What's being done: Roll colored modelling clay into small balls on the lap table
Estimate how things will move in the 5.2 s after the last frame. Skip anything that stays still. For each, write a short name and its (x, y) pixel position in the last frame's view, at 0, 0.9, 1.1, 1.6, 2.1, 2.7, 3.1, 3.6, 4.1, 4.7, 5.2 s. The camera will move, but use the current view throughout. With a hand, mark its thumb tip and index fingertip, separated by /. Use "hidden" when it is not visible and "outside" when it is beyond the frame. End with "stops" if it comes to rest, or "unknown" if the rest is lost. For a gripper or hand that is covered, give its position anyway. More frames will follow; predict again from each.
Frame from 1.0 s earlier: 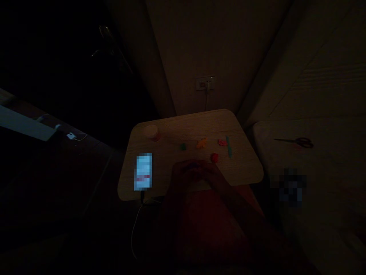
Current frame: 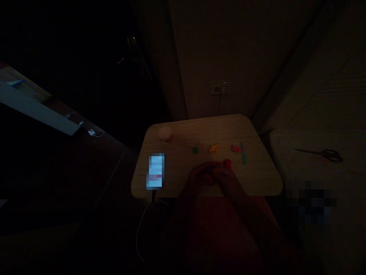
purple clay ball: (209, 176) (209, 172) (209, 172) (210, 174) (209, 173) (208, 172) (207, 173) (207, 171) (207, 163) (208, 159) (208, 159)
orange clay piece: (214, 147) (214, 147) (214, 147) (214, 147) (214, 147) (214, 147) (214, 147) (214, 147) (214, 147) (213, 146) (211, 155)
left hand: (212, 176)/(218, 164) (216, 176)/(218, 162) (218, 180)/(216, 160) (219, 184)/(218, 169) (213, 173)/(218, 168) (217, 180)/(218, 166) (215, 173)/(214, 169) (212, 173)/(216, 164) (208, 167)/(208, 163) (205, 164)/(204, 155) (210, 160)/(208, 151)
right hand: (213, 172)/(211, 182) (211, 170)/(209, 176) (211, 170)/(209, 176) (211, 172)/(211, 180) (208, 172)/(204, 175) (212, 170)/(208, 175) (211, 167)/(207, 176) (209, 169)/(206, 173) (214, 166)/(209, 178) (218, 147)/(213, 144) (215, 159)/(210, 155)

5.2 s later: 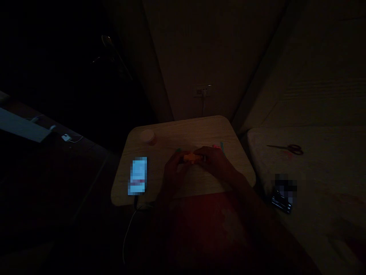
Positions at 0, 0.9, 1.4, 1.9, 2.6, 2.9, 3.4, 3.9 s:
orange clay piece: (192, 157) (139, 132) (147, 135) (138, 129) (131, 128) (180, 151) (201, 160) (208, 160)
left hand: (191, 162)/(190, 153) (140, 132)/(141, 128) (148, 137)/(146, 136) (140, 128)/(139, 124) (135, 129)/(129, 127) (180, 150)/(175, 148) (198, 163)/(196, 161) (204, 167)/(207, 155)
right hand: (196, 161)/(191, 157) (198, 160)/(193, 161) (201, 161)/(196, 162) (202, 161)/(197, 162) (199, 160)/(195, 160) (191, 160)/(195, 143) (197, 163)/(198, 155) (199, 160)/(200, 161)

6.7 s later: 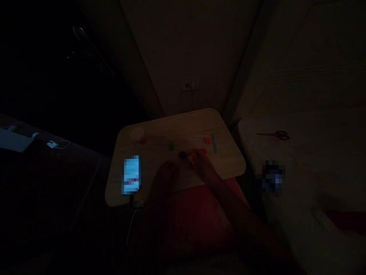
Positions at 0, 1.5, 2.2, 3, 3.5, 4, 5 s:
orange clay piece: (192, 158) (195, 171) (193, 166) (187, 165) stops
left hand: (177, 169)/(180, 171) (180, 169)/(182, 168) (195, 170)/(190, 155) (191, 164)/(193, 159) (189, 165)/(191, 157) (192, 171)/(190, 155) (195, 173)/(193, 155)
right hand: (193, 153)/(192, 155) (192, 172)/(190, 172) (192, 159)/(191, 163) (191, 160)/(185, 166) (184, 167)/(183, 167) (184, 165)/(183, 170) (188, 162)/(189, 173)

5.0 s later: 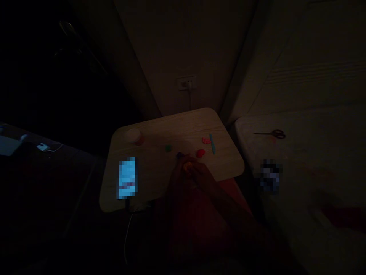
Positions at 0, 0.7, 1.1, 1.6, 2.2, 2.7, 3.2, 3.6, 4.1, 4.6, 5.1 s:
orange clay piece: (187, 166) (190, 173) (191, 163) (187, 175) (186, 170) (190, 172) (189, 165) (191, 165) (190, 166) stops
left hand: (193, 175)/(191, 156) (189, 172)/(194, 163) (190, 175)/(190, 157) (191, 181)/(195, 164) (191, 173)/(196, 166) (191, 174)/(198, 168) (194, 173)/(195, 157) (193, 170)/(194, 159) (196, 173)/(196, 159) (192, 171)/(194, 161) (195, 173)/(191, 162)
right hand: (186, 164)/(187, 175) (185, 167)/(186, 176) (184, 167)/(187, 176) (186, 171)/(188, 184) (190, 165)/(191, 186) (187, 168)/(190, 187) (188, 161)/(190, 171) (188, 162)/(193, 175) (188, 165)/(192, 173) (189, 162)/(189, 173) (190, 161)/(189, 171)

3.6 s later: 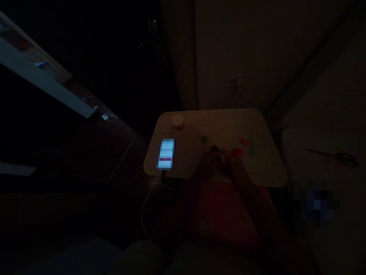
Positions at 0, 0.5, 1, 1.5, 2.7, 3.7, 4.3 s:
left hand: (226, 162)/(227, 153) (229, 166)/(230, 153) (226, 162)/(227, 155) (228, 165)/(225, 155) (225, 162)/(230, 157) (221, 159)/(224, 158) (220, 156)/(225, 153)

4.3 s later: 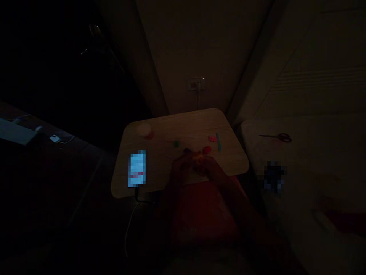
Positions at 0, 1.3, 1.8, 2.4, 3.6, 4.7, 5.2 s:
left hand: (193, 159)/(198, 155) (197, 164)/(197, 158) (196, 165)/(198, 155) (200, 167)/(200, 153) (195, 160)/(193, 153) (192, 159)/(195, 161) (189, 157)/(188, 150)
right hand: (199, 159)/(198, 167) (196, 155)/(193, 168) (190, 161)/(188, 164) (193, 159)/(192, 168) (194, 158)/(189, 158) (195, 158)/(194, 166) (198, 154)/(197, 165)

